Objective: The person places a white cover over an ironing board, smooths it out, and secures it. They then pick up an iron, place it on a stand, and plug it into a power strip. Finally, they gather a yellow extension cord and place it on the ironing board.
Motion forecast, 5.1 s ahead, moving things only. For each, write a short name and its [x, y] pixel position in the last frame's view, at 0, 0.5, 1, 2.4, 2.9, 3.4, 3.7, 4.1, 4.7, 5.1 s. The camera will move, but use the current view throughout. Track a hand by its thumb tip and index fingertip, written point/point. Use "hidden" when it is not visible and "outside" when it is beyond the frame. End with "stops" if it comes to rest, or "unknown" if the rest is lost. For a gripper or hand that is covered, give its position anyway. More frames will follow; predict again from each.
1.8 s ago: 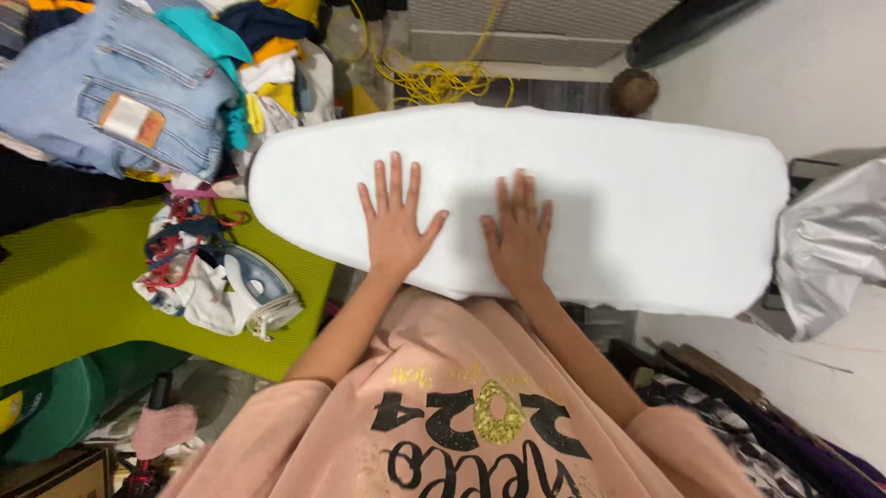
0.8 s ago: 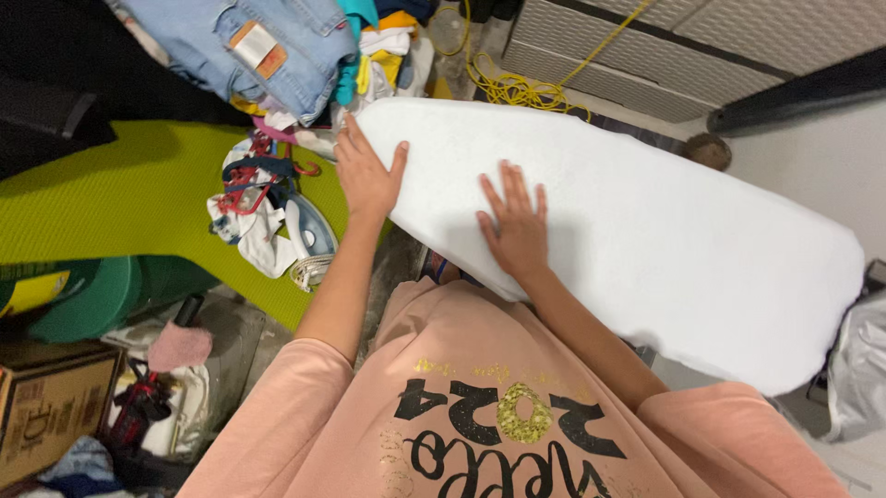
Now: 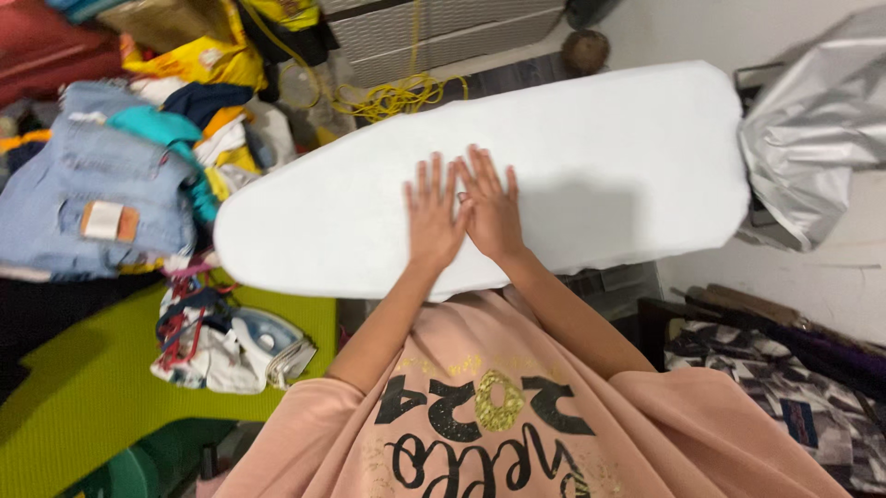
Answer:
silver ironing board cover: [814, 131] [814, 131] [814, 131] [802, 146] [675, 230] [605, 295] [598, 326] [606, 350] [622, 344] [632, 339]
left hand: [471, 200]/[451, 159] [454, 214]/[417, 171] [532, 158]/[481, 126] [774, 116]/[747, 115] [669, 171]/[676, 167] [627, 287]/[635, 277] [657, 357]/[660, 333] [649, 393]/[641, 395] [627, 376]/[623, 371] [609, 352]/[610, 365]
right hand: [463, 194]/[459, 159] [660, 176]/[681, 152] [670, 162]/[695, 132] outside [819, 302]/[796, 287] [746, 359]/[776, 292] [710, 400]/[707, 361] [724, 442]/[734, 425] [773, 394]/[757, 385] [793, 374]/[790, 380]

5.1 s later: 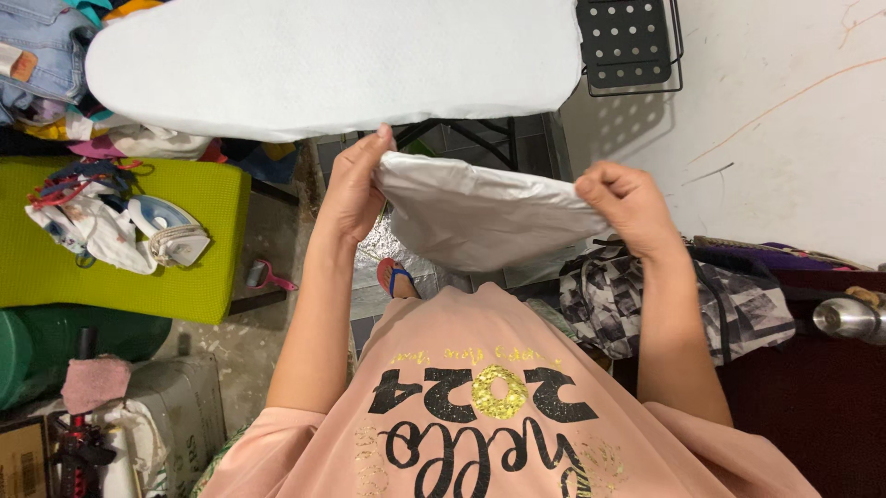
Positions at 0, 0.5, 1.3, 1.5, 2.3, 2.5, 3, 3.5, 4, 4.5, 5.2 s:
silver ironing board cover: [485, 210] [503, 182] [464, 228] [427, 183] [425, 150] [423, 116] [434, 55] [416, 58] [414, 51] [431, 46] [435, 57]
left hand: [382, 130]/[393, 155] [365, 117]/[392, 128] [429, 163]/[428, 172] [383, 127]/[374, 154] [246, 107]/[233, 131] [241, 45]/[228, 63] outside outside outside outside outside
right hand: [580, 185]/[583, 199] [656, 162]/[621, 165] [435, 194]/[440, 202] [442, 134]/[441, 140] [623, 89]/[606, 99] [634, 49]/[619, 59] outside outside outside outside outside

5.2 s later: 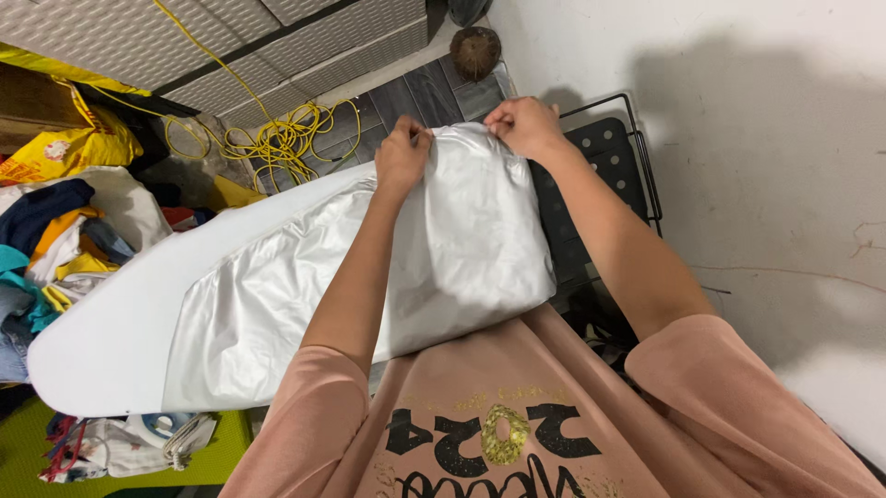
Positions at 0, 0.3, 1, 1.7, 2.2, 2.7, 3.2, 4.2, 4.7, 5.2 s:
silver ironing board cover: [395, 256] [397, 261] [421, 260] [469, 251] [467, 258] [482, 271] [453, 262] [400, 251] [366, 250] [347, 263]
left hand: [429, 131]/[420, 134] [419, 134]/[414, 135] [478, 115]/[455, 124] [511, 92]/[488, 122] [516, 120]/[496, 121] [547, 162]/[551, 134] [548, 254]/[566, 217] [299, 332]/[248, 316] [222, 343]/[167, 348] [211, 351]/[199, 334]
right hand: [496, 128]/[489, 128] [505, 144]/[495, 142] [549, 259]/[556, 239] [591, 281]/[573, 266] [588, 289]/[565, 277] [593, 308]/[610, 303] [536, 268]/[570, 238] [519, 239]/[563, 214] [469, 232]/[503, 201] [236, 342]/[224, 303]

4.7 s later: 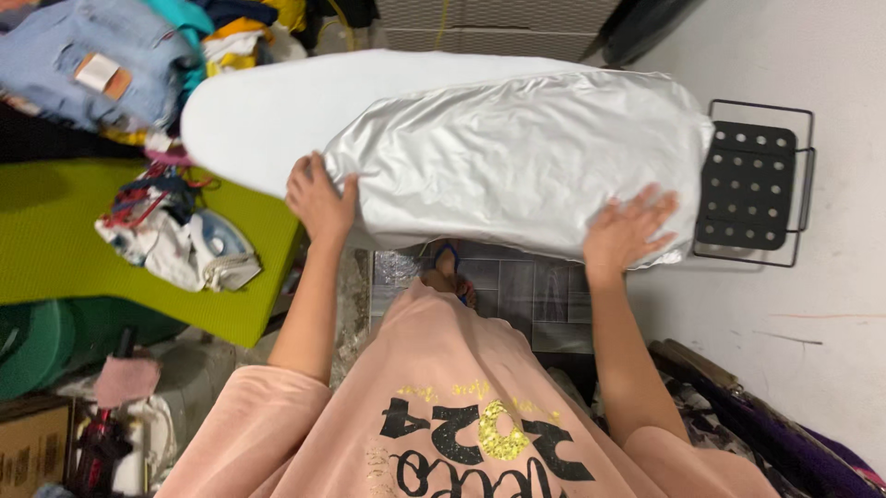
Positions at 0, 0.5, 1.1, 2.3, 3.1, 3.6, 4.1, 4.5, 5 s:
silver ironing board cover: [519, 166] [495, 168] [446, 173] [455, 168] [428, 167] [422, 157] [445, 162] [450, 166] [446, 170]
left hand: [353, 178]/[312, 154] [338, 180]/[332, 166] [345, 174]/[364, 177] [312, 128]/[340, 139] [248, 188]/[264, 195] [178, 161]/[190, 161] [213, 139]/[223, 141] [224, 138]/[228, 146] [227, 147]/[242, 156]
right hand: [615, 195]/[662, 181] [376, 176]/[387, 140] [354, 111]/[371, 137] [332, 114]/[362, 130] [371, 68]/[393, 76] [381, 52]/[392, 68] [398, 68]/[404, 71] [403, 70]/[411, 73] [406, 75]/[420, 80]

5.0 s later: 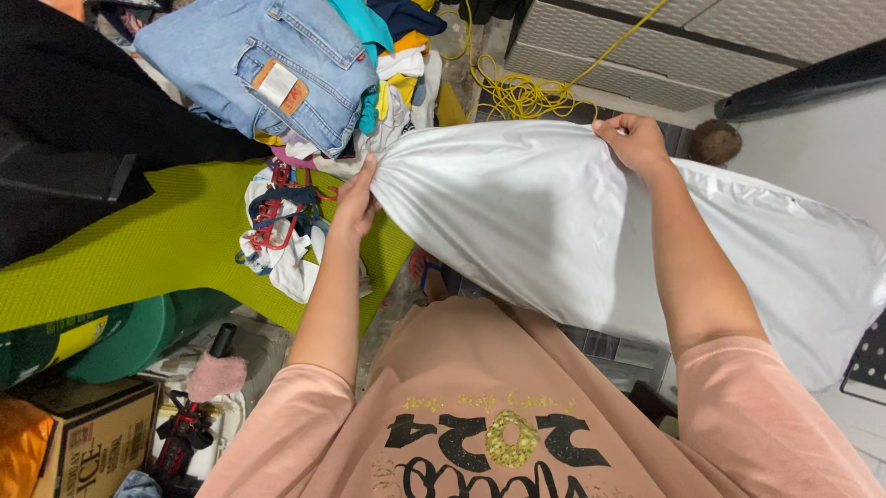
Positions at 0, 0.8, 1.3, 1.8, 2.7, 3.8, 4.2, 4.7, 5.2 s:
silver ironing board cover: [616, 242] [604, 237] [588, 222] [578, 215] [586, 226] [589, 217] [587, 224] [590, 242] [628, 254]
left hand: [370, 161]/[382, 172] [363, 156]/[378, 159] [362, 153]/[382, 155] [354, 154]/[369, 162] [358, 154]/[380, 165] [371, 162]/[389, 172] [364, 194]/[374, 199] [364, 186]/[360, 189] [526, 253]/[525, 208]
right hand: [594, 129]/[602, 135] [400, 137]/[399, 127] [365, 135]/[396, 146] [365, 164]/[374, 152] [378, 101]/[414, 140] [385, 128]/[421, 133] [383, 118]/[416, 130] [422, 196]/[422, 156] [559, 281]/[584, 260]

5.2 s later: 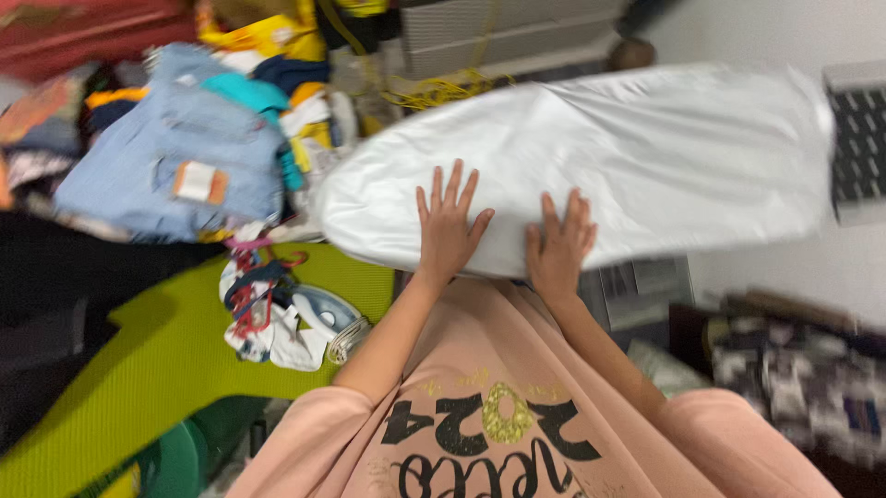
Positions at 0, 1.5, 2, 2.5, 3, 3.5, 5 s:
silver ironing board cover: [581, 169] [581, 152] [576, 153] [579, 149] [577, 146] [613, 179] [580, 191]
left hand: [486, 208]/[467, 166] [473, 244]/[469, 242] [452, 241]/[461, 235] [533, 234]/[538, 228] [528, 234]/[531, 230] [533, 205]/[530, 191] [553, 108]/[534, 108]
right hand: [530, 224]/[545, 194] [717, 239]/[708, 239] [731, 236]/[721, 236] [793, 216]/[782, 214] [746, 231]/[740, 227] [674, 198]/[657, 196] [650, 93]/[647, 91]

